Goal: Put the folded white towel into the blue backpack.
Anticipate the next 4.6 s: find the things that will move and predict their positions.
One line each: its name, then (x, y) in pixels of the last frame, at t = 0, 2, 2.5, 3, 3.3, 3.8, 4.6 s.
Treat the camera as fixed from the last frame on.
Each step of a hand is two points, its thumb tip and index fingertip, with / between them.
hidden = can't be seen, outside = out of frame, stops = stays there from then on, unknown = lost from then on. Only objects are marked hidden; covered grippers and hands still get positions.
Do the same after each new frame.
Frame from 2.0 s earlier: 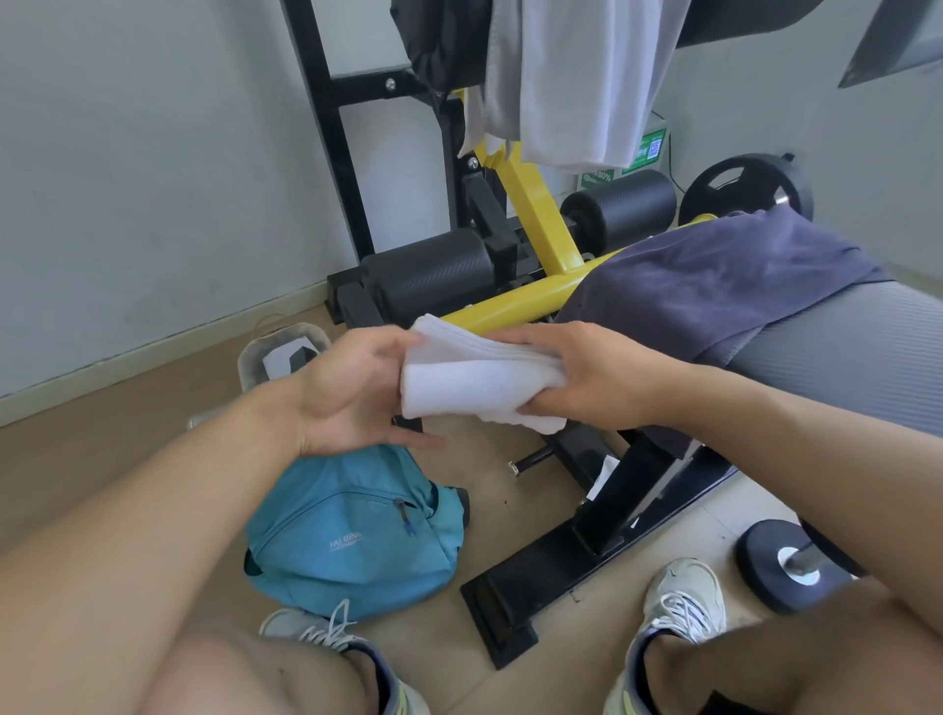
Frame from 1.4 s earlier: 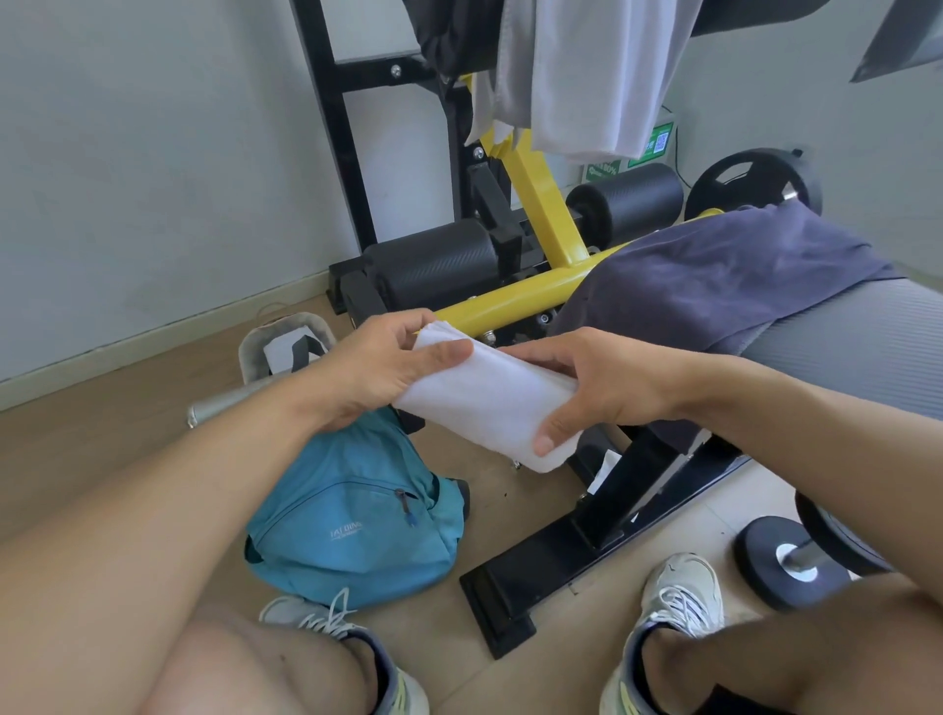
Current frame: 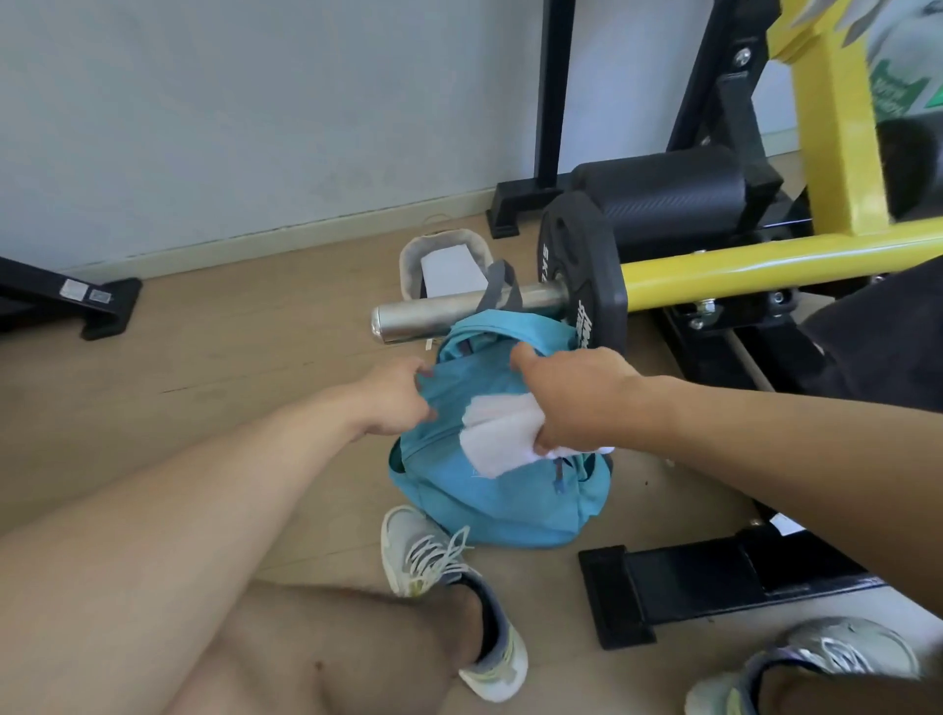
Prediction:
white towel: (504, 432) (548, 341) (658, 520) (702, 505) (585, 481) (568, 495) (644, 501)
blue backpack: (498, 450) hidden (516, 451) (534, 467) (524, 488) (528, 486) (625, 510)
right hand: (538, 445)/(520, 353) (588, 372)/(532, 339) (653, 530)/(642, 507) (664, 501)/(693, 469) (578, 494)/(593, 405) (560, 515)/(578, 503) (643, 479)/(661, 483)

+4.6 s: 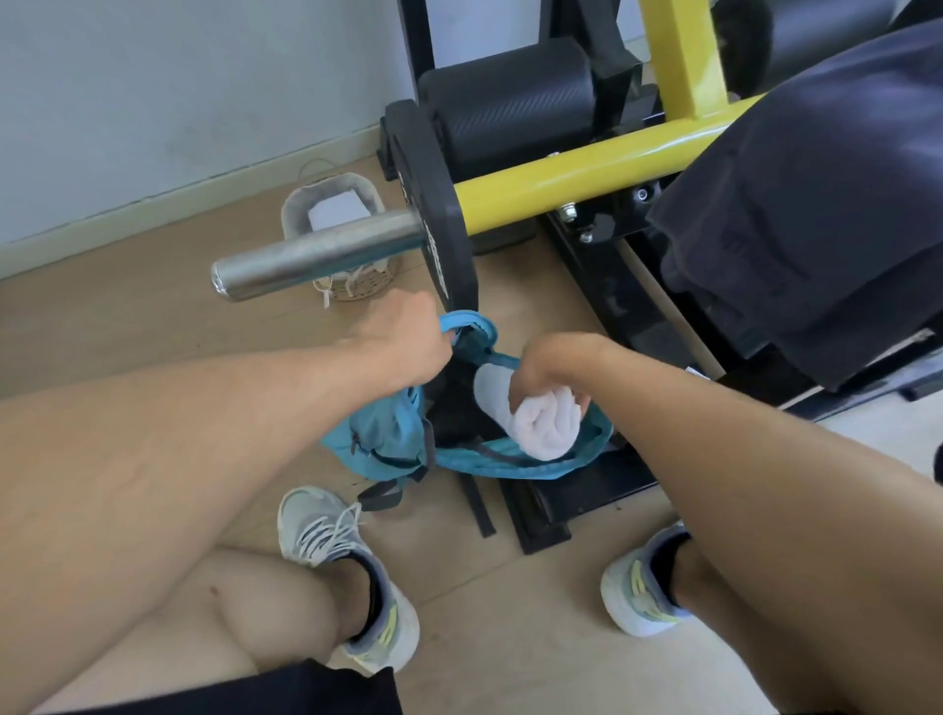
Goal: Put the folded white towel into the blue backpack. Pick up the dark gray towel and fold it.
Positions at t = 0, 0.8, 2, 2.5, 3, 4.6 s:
white towel: (528, 413) (469, 426) hidden hidden hidden hidden
blue backpack: (442, 416) (435, 396) (429, 482) stops
dark gray towel with lettering: (810, 206) (810, 206) (810, 206) (798, 176) (734, 197) (526, 231)
dark gray towel: hidden hidden hidden outside outside (880, 95)
left hand: (453, 324)/(423, 327) (389, 326)/(377, 335) (532, 341)/(530, 334) (584, 288)/(590, 253) (805, 249)/(767, 53) (521, 33)/(558, 67)
right hand: (522, 393)/(544, 393) (468, 415)/(487, 414) (739, 94)/(711, 101) (929, 4)/outside (769, 43)/(814, 50) (913, 69)/(939, 87)

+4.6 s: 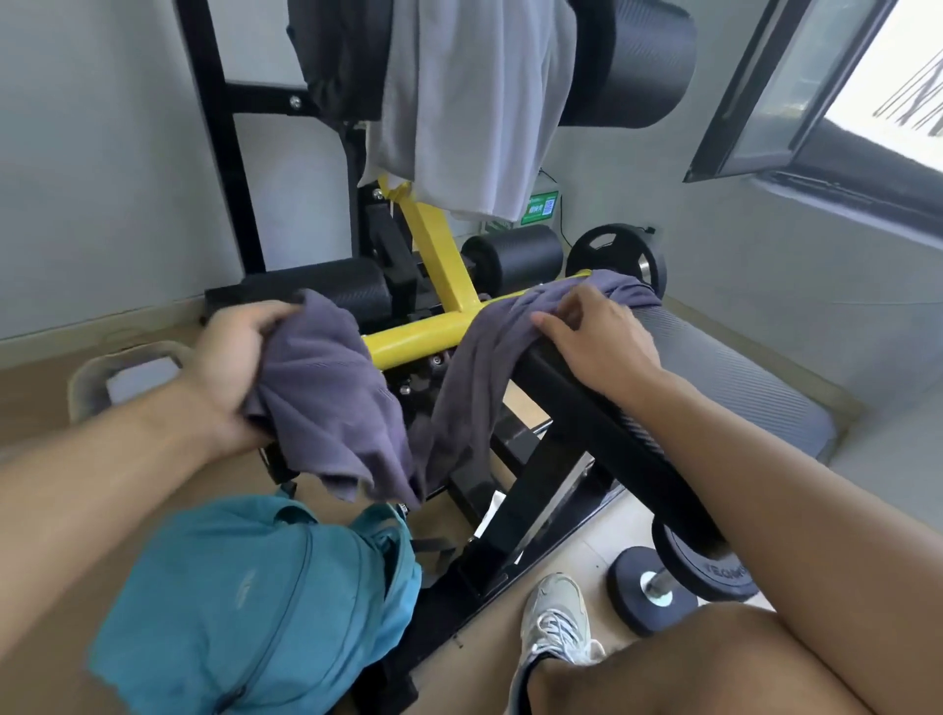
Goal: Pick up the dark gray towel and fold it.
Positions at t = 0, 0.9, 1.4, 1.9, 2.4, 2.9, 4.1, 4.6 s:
dark gray towel with lettering: (336, 401) (347, 469) (352, 464) (368, 441) (322, 478) (338, 475) (387, 503) (327, 484)
left hand: (306, 295)/(335, 311) (334, 414)/(327, 389) (244, 342)/(243, 359) (346, 428)/(372, 363) (313, 391)/(311, 376) (324, 365)/(317, 363) (355, 414)/(361, 369) (240, 357)/(238, 345)
right hand: (535, 312)/(554, 318) (350, 370)/(334, 384) (398, 432)/(407, 469) (350, 404)/(354, 346) (381, 428)/(332, 372) (348, 388)/(357, 397) (341, 394)/(352, 398) (363, 466)/(382, 466)

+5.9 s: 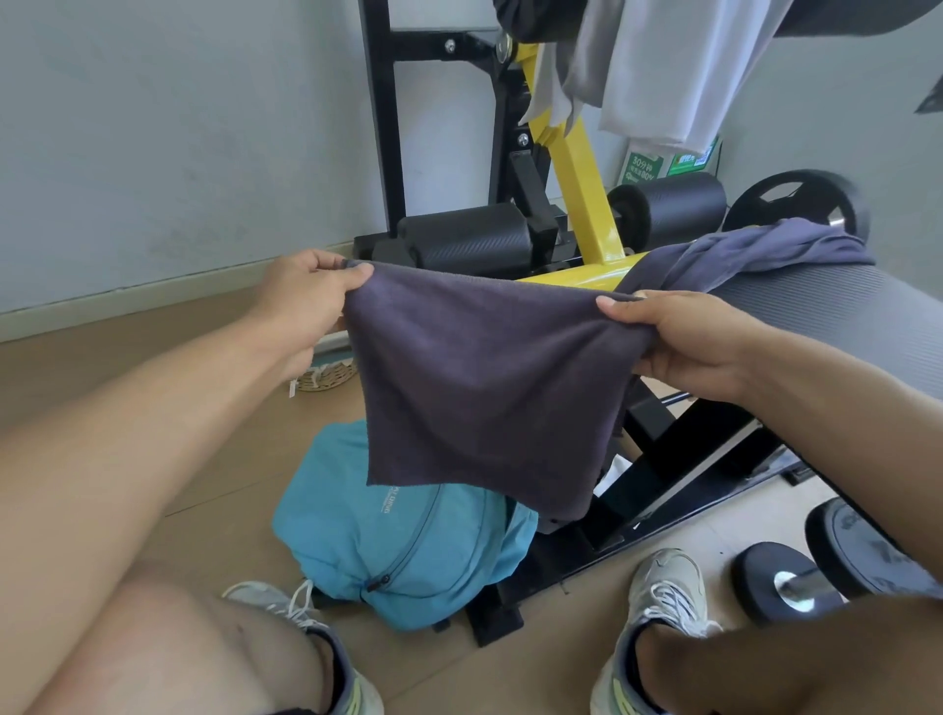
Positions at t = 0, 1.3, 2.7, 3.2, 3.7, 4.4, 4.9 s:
dark gray towel with lettering: (489, 383) (492, 425) (438, 456) (464, 409) (465, 377) (443, 389) (458, 403)
left hand: (370, 268)/(359, 270) (498, 334)/(483, 323) (473, 371)/(460, 352) (490, 360)/(507, 314) (455, 265)/(447, 232) (360, 231)/(379, 229) (478, 299)/(450, 331)
right hand: (591, 307)/(593, 311) (516, 348)/(553, 361) (487, 498)/(460, 464) (470, 449)/(476, 360) (476, 394)/(507, 394) (500, 441)/(512, 402) (531, 384)/(526, 372)

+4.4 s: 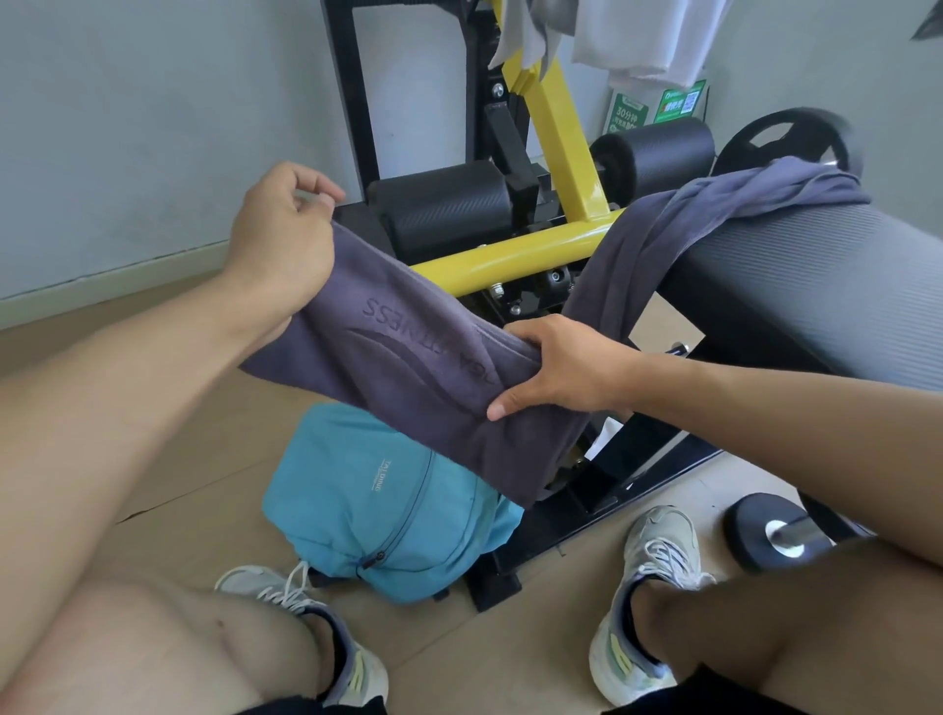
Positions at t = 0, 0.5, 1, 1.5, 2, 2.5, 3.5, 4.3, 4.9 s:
dark gray towel with lettering: (420, 361) (434, 374) (461, 376) (457, 383) (455, 408) (458, 386) (461, 407) (455, 348) (447, 363)
left hand: (315, 194)/(337, 190) (445, 260)/(422, 299) (499, 305)/(493, 334) (465, 297)/(479, 332) (486, 320)/(497, 366) (475, 321)/(489, 321) (492, 327)/(495, 339) (370, 311)/(351, 320) (367, 281)/(345, 302)
right hand: (483, 412)/(494, 371) (511, 350)/(506, 338) (486, 331)/(524, 271) (497, 323)/(513, 310) (492, 339)/(494, 322) (505, 299)/(520, 299) (499, 340)/(480, 317) (592, 264)/(577, 272) (555, 308)/(553, 319)

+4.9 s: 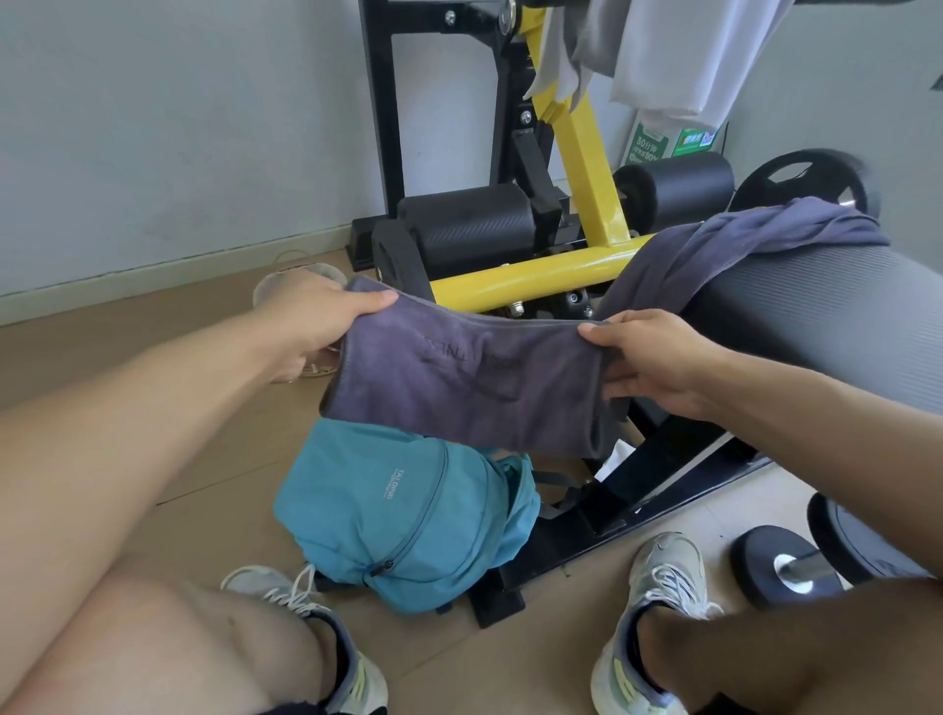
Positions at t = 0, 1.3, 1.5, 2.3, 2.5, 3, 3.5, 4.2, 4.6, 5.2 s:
dark gray towel with lettering: (471, 376) (470, 400) (457, 408) (464, 398) (482, 404) (494, 388) (495, 407) (499, 399) (491, 381) (509, 367)
left hand: (400, 293)/(376, 312) (480, 420)/(482, 377) (454, 392)/(502, 359) (466, 374)/(467, 352) (470, 367)/(469, 351) (481, 385)/(483, 354) (505, 361)/(511, 357) (477, 373)/(488, 385) (433, 356)/(471, 358) (479, 387)/(486, 338)
right hand: (580, 329)/(577, 340) (499, 354)/(490, 335) (490, 377)/(503, 323) (519, 394)/(520, 338) (508, 398)/(513, 364) (520, 372)/(540, 359) (508, 377)/(533, 353) (518, 390)/(519, 342) (495, 376)/(482, 342) (562, 399)/(507, 345)

